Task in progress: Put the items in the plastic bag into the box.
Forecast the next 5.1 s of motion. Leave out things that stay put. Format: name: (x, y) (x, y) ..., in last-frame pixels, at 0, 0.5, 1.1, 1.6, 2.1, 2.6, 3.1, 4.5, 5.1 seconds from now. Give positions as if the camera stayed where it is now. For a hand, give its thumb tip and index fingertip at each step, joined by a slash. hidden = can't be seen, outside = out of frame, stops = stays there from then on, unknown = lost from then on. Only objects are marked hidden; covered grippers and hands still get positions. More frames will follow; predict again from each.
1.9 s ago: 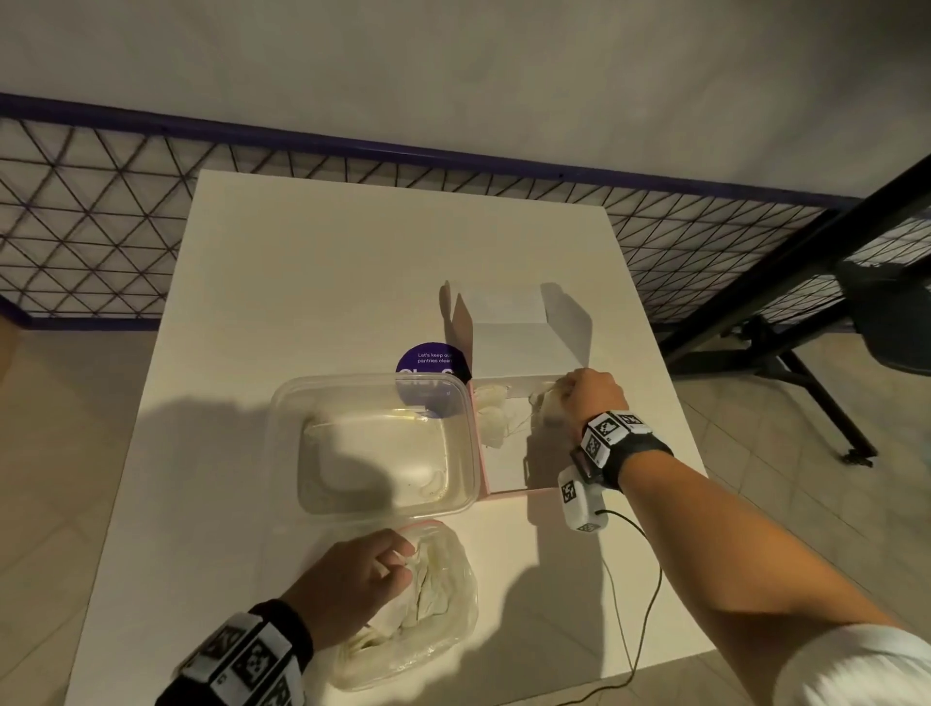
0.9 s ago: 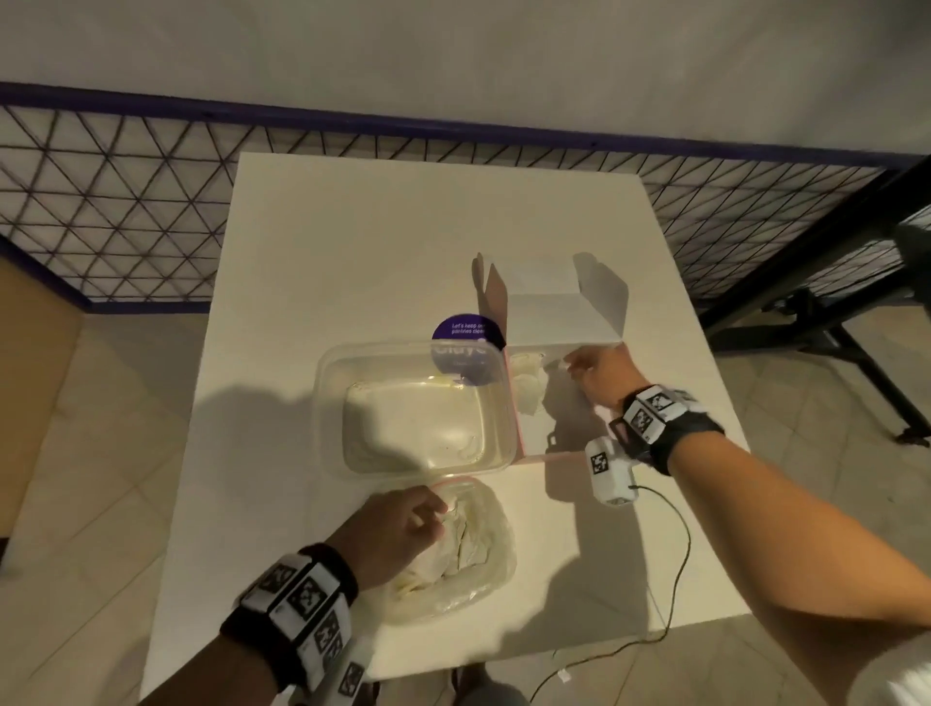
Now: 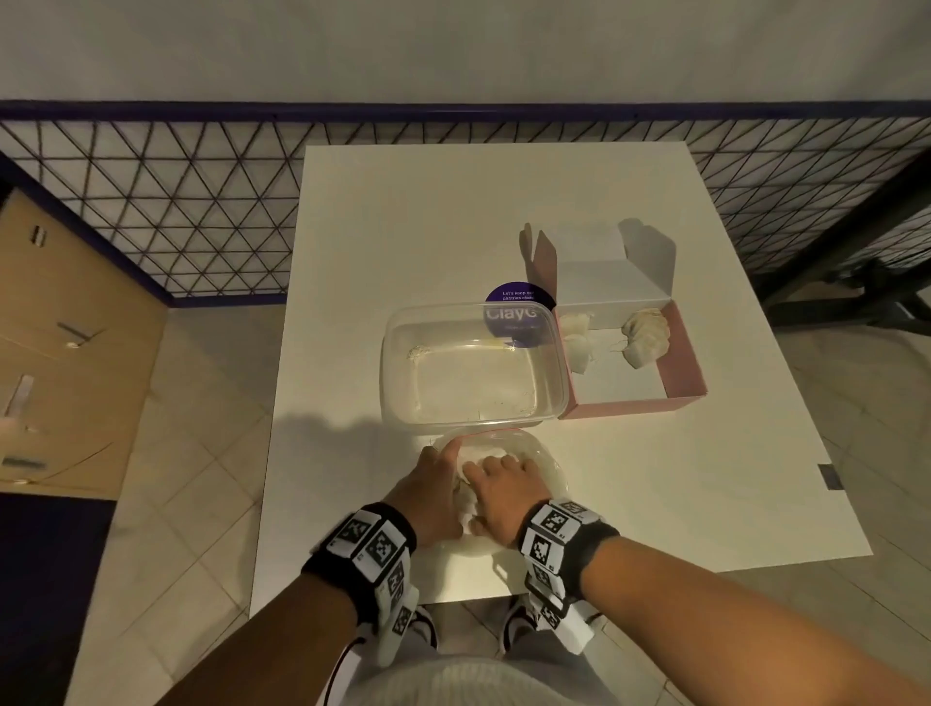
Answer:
large bunch of white tea bags: (467, 495) (490, 479) (513, 438) (545, 406) (543, 398) (567, 376) (587, 337) (477, 403) (486, 408)
left hand: (468, 529)/(460, 433) (466, 518)/(466, 431) (487, 485)/(470, 426) (405, 374)/(449, 375) (532, 493)/(533, 447) (504, 482)/(491, 495) (489, 446)/(499, 421) (495, 411)/(486, 398) (509, 441)/(519, 396)
right hand: (475, 518)/(471, 467) (495, 475)/(491, 456) (509, 433)/(506, 419) (542, 402)/(525, 383) (542, 389)/(523, 373) (560, 358)/(549, 343) (588, 322)/(568, 304) (488, 420)/(514, 428) (501, 405)/(510, 378)

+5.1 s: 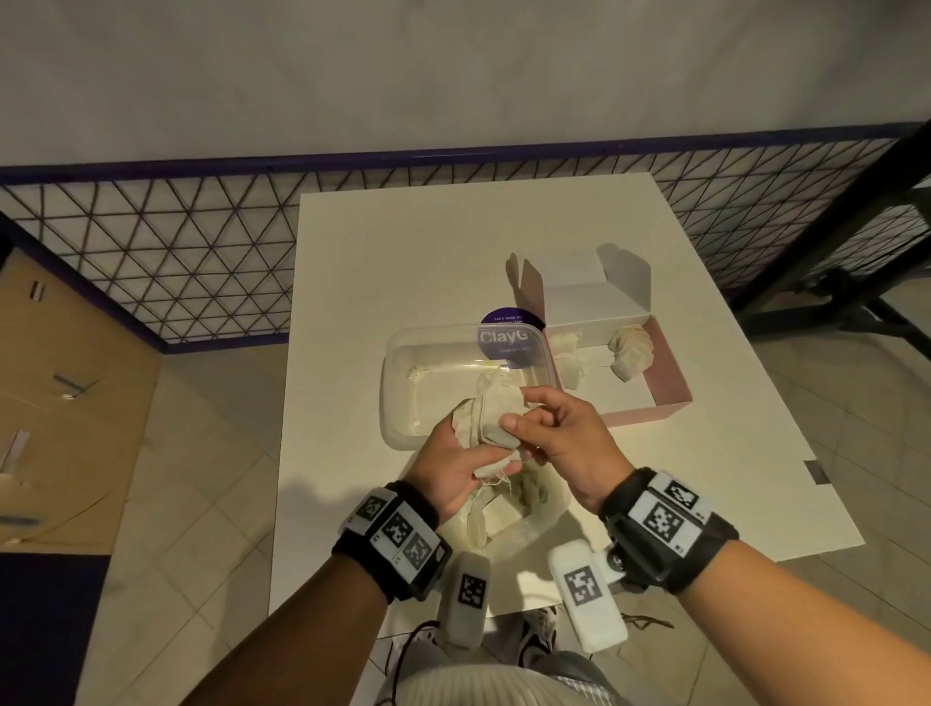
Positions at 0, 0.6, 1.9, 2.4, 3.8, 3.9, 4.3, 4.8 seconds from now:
large bunch of white tea bags: (492, 419) (505, 414) (499, 424) (560, 388) (500, 422) stops
left hand: (513, 453)/(520, 410) (480, 447)/(496, 415) (458, 425)/(460, 386) (445, 425)/(445, 395) (492, 436)/(482, 406) (501, 442)/(489, 409) (501, 439)/(491, 408) (501, 434)/(494, 410)
right hand: (503, 419)/(510, 394) (566, 382)/(560, 375) (546, 424)/(533, 416) (560, 391)/(534, 365) (523, 430)/(504, 417) (519, 428)/(500, 417) (513, 428)/(498, 431) (512, 424)/(505, 423)

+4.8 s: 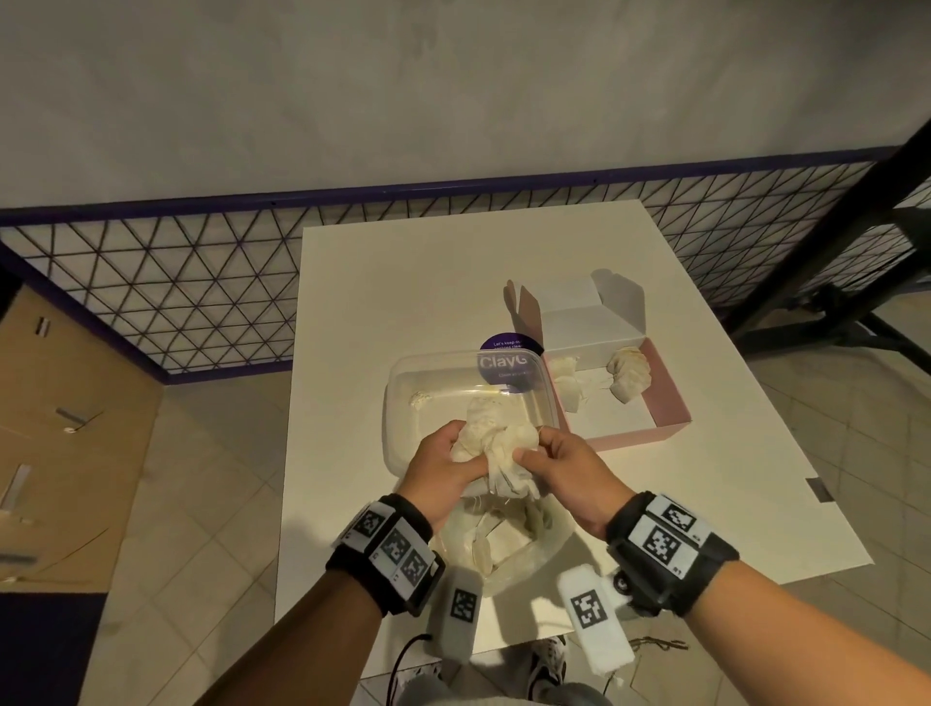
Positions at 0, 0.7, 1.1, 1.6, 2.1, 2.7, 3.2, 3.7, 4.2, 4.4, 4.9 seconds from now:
large bunch of white tea bags: (498, 445) (497, 464) (501, 461) (500, 465) (507, 473) (504, 448) (516, 450) (515, 456) (515, 456) (515, 447) (524, 442)
left hand: (503, 459)/(496, 435) (487, 460)/(485, 439) (469, 451)/(483, 438) (499, 459)/(491, 438) (449, 435)/(459, 431) (481, 439)/(488, 431) (470, 431)/(479, 439) (494, 452)/(512, 463) (514, 468)/(519, 455) (540, 469)/(533, 446) (525, 482)/(528, 465)
right hand: (514, 450)/(507, 448) (515, 469)/(502, 459) (528, 458)/(513, 451) (512, 470)/(501, 464) (519, 478)/(500, 465) (520, 442)/(509, 432) (531, 444)/(517, 438) (522, 443)/(512, 440) (521, 447)/(515, 443) (522, 444)/(518, 442) (505, 450)/(513, 441)

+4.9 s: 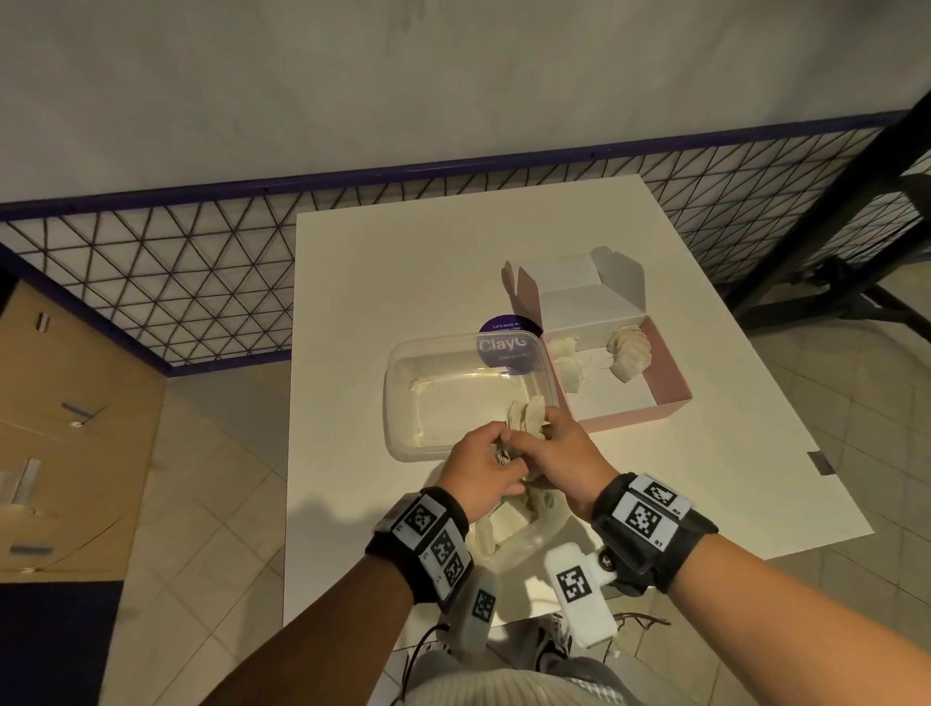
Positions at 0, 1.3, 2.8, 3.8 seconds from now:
left hand: (526, 464)/(528, 446) (523, 458)/(526, 422) (551, 464)/(543, 424) (521, 389)/(549, 400)
right hand: (504, 432)/(513, 423) (546, 417)/(526, 381) (538, 438)/(555, 387) (544, 429)/(539, 412)

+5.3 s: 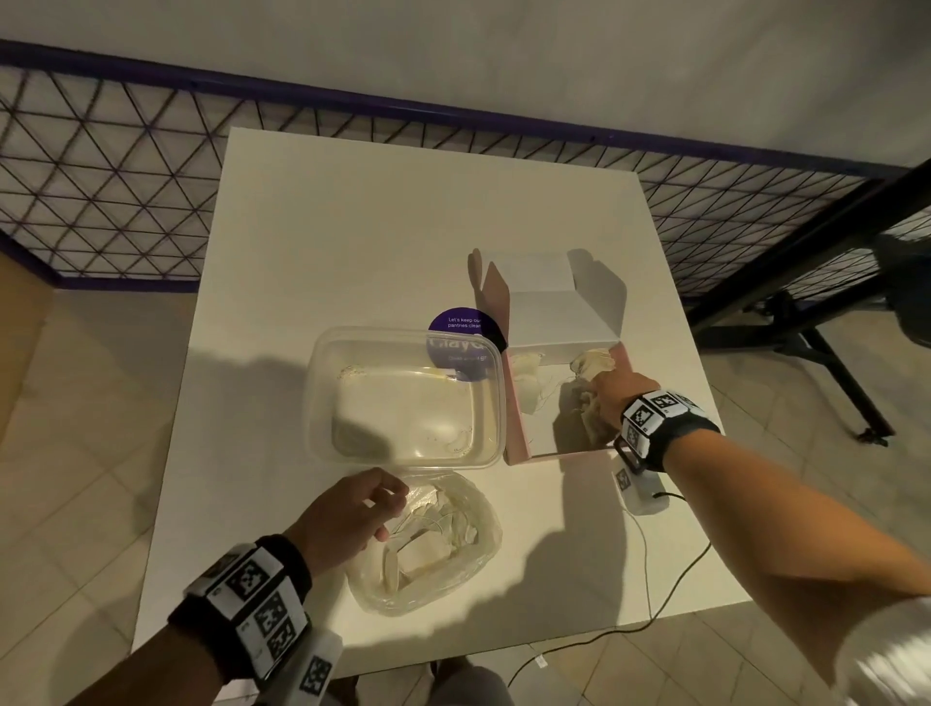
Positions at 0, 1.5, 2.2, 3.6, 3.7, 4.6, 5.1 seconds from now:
large bunch of white tea bags: (592, 413) (600, 419) (606, 399) (609, 419) stops
loose bunch of white tea bags: (428, 536) (428, 536) (428, 536) (408, 551) (406, 547) (452, 534) (430, 544)
left hand: (402, 498)/(409, 497) (403, 493)/(410, 492) (389, 535)/(395, 512) (361, 561)/(412, 477) (361, 557)/(409, 473) (388, 545)/(408, 507) (433, 622)/(445, 463)
right hand: (601, 410)/(597, 383) (612, 414)/(606, 378) (578, 425)/(580, 422) (427, 578)/(430, 523) (429, 563)/(428, 522) (457, 565)/(459, 499) (429, 594)/(417, 533)

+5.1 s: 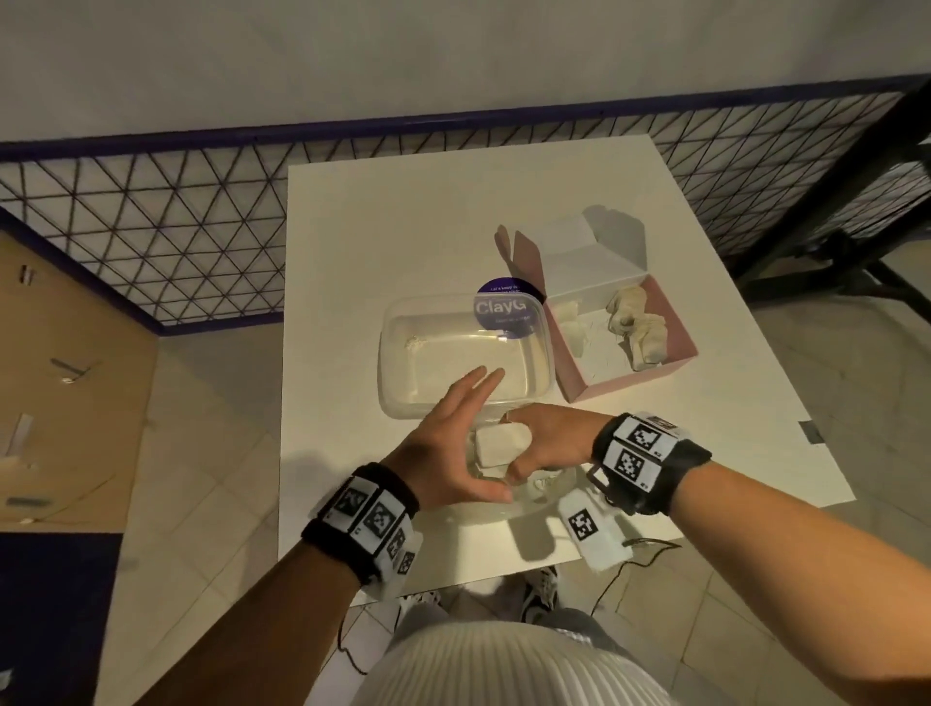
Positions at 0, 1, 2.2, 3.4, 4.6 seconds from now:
loose bunch of white tea bags: (502, 448) (490, 431) (481, 418) (482, 422) (455, 419)
left hand: (513, 497)/(504, 371) (500, 430)/(497, 403) (474, 420)/(482, 396) (502, 443)/(499, 398) (470, 426)/(476, 395)
right hand: (507, 484)/(490, 446) (506, 442)/(500, 395) (523, 398)/(521, 374) (513, 404)/(522, 403) (624, 334)/(630, 332)

